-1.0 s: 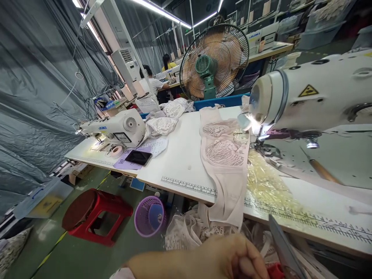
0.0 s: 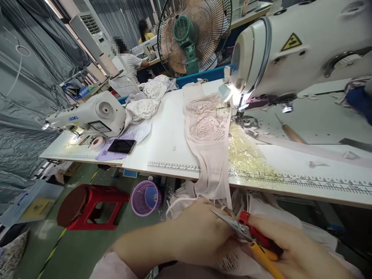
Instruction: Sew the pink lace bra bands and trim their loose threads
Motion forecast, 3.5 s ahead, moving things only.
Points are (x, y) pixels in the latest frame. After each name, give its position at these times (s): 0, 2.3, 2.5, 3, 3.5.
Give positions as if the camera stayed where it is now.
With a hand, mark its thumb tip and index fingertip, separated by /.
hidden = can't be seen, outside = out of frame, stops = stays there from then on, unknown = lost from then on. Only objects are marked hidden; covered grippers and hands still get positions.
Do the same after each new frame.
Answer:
red and orange scissors: (251, 237) outside outside outside outside
pink lace bra: (232, 262) (240, 257) (240, 253) (247, 263) (260, 263)
left hand: (241, 243)/(239, 241) (219, 215)/(217, 200) (214, 214)/(210, 201) (221, 231)/(227, 216) (223, 230)/(228, 214)
right hand: (237, 243)/(250, 253) (277, 267)/(284, 273) (276, 255)/(287, 278) outside outside

